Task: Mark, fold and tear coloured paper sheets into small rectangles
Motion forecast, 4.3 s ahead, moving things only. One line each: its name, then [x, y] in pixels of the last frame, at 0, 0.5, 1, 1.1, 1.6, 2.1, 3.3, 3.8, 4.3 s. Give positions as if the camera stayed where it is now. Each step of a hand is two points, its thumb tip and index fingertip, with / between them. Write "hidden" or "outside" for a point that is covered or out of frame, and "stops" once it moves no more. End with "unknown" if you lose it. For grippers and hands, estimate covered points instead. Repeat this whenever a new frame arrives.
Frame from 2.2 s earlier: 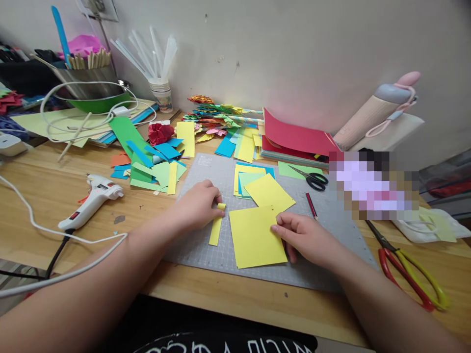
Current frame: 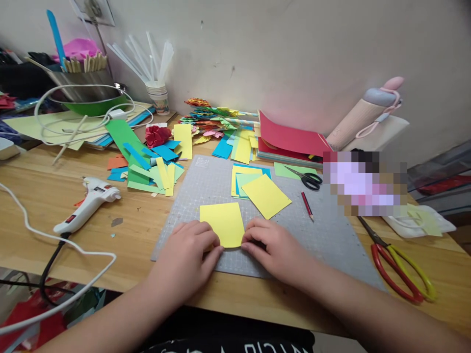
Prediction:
left hand: [221, 246]/[217, 254] [230, 240]/[225, 245] [237, 236]/[231, 241] [236, 235]/[230, 241] [233, 234]/[230, 241] [232, 235]/[230, 241] [212, 238]/[204, 248] [216, 245]/[222, 241] [225, 263]/[235, 243]
right hand: [245, 243]/[244, 249] [247, 237]/[248, 241] [257, 233]/[246, 238] [264, 238]/[248, 245] [260, 248]/[245, 246] [263, 250]/[244, 250] [252, 258]/[231, 244] [252, 256]/[231, 245] [250, 254]/[238, 250]

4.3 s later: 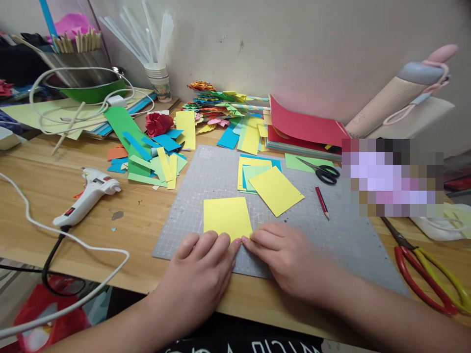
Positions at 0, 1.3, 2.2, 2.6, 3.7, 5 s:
yellow paper sheet: [227, 220] [224, 221] [218, 218] [216, 218] [217, 218] [225, 223]
left hand: [230, 263]/[240, 241] [208, 240]/[207, 243] [196, 240]/[204, 239] [195, 260]/[209, 252] [186, 261]/[203, 252] [190, 265]/[207, 249]
right hand: [257, 254]/[243, 248] [228, 251]/[228, 249] [212, 241]/[216, 245] [212, 241]/[218, 245] [213, 241]/[218, 245] [267, 258]/[254, 243]

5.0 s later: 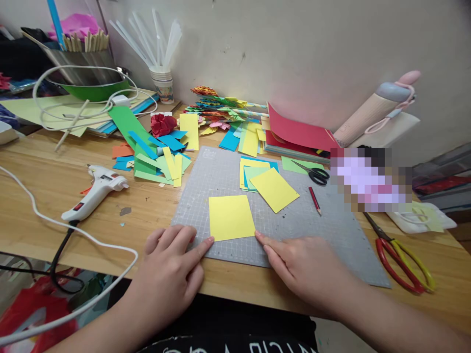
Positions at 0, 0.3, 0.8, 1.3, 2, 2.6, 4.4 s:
yellow paper sheet: [231, 218] [231, 215] [233, 212] [253, 226] [253, 235] [254, 248] [238, 235]
left hand: [200, 255]/[215, 241] [228, 237]/[226, 243] [236, 232]/[233, 243] [247, 237]/[251, 240] [234, 248]/[234, 262] [238, 261]/[245, 263] [233, 269]/[254, 265]
right hand: [269, 248]/[256, 237] [253, 235]/[256, 237] [253, 234]/[256, 239] [265, 236]/[265, 239] [277, 242]/[276, 251] [279, 249]/[273, 256] [257, 266]/[272, 261]

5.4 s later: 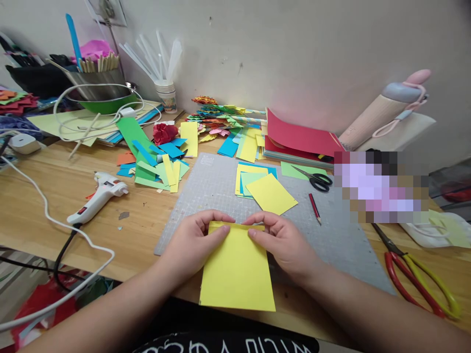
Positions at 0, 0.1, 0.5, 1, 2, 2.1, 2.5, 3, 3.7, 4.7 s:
yellow paper sheet: [237, 267] [238, 266] [233, 269] [237, 276] [232, 273] [235, 282] [239, 282] [246, 267] [251, 278] [257, 286]
left hand: [233, 226]/[233, 224] [231, 228]/[232, 226] [232, 235]/[227, 236] [236, 248]/[237, 255] [230, 247]/[227, 257] [232, 250]/[231, 259] [218, 260]/[216, 265] [197, 244]/[195, 247] [227, 247]/[229, 249] [251, 241]/[239, 257]
right hand: [247, 231]/[244, 226] [248, 231]/[245, 227] [255, 246]/[245, 244] [244, 250]/[245, 257] [244, 247]/[245, 256] [242, 252]/[244, 263] [244, 250]/[249, 263] [249, 231]/[258, 241] [244, 239]/[243, 244] [245, 256]/[258, 260]

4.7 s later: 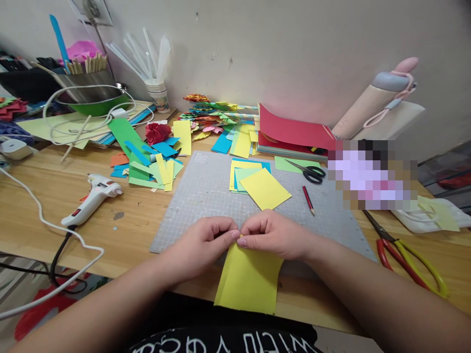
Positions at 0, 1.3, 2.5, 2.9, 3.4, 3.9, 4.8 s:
yellow paper sheet: [249, 277] [230, 235] [228, 220] [228, 213] [235, 215] [234, 214] [238, 219]
narrow yellow paper strip: hidden hidden hidden hidden [209, 207] [207, 210] [209, 221]
left hand: [243, 234]/[231, 250] [207, 226]/[211, 214] [206, 221]/[211, 215] [207, 221]/[209, 217] [203, 224]/[205, 223] [204, 236]/[209, 229] [212, 217]/[209, 211]
right hand: [236, 249]/[251, 252] [247, 210]/[258, 223] [239, 216]/[250, 230] [243, 206]/[254, 219] [250, 213]/[261, 220] [248, 210]/[260, 224] [255, 218]/[266, 226]

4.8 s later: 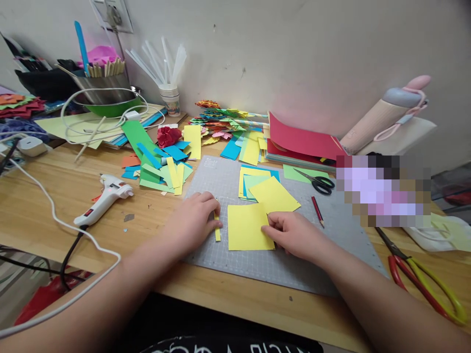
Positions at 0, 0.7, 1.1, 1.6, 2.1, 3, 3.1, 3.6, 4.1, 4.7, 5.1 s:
yellow paper sheet: [249, 227] [245, 229] [242, 222] [231, 158] [240, 163] [255, 171] stops
narrow yellow paper strip: [217, 227] [195, 182] [162, 169] stops
yellow paper sheet: [274, 196] [274, 196] [274, 196] [271, 200] [271, 201] [271, 200] [272, 199] [250, 223] [244, 216] [246, 234] [241, 215]
left hand: [222, 223]/[219, 217] [190, 174]/[185, 171] [224, 199]/[220, 186] [216, 159]/[216, 155] unknown
right hand: [265, 227]/[277, 236] [261, 227]/[272, 238] [259, 220]/[269, 232] [274, 202]/[282, 184] [274, 202]/[280, 185] [275, 202]/[280, 184] [276, 200]/[281, 184] [267, 204]/[260, 204] [262, 213]/[261, 218] [277, 227]/[270, 237] [264, 213]/[266, 226]

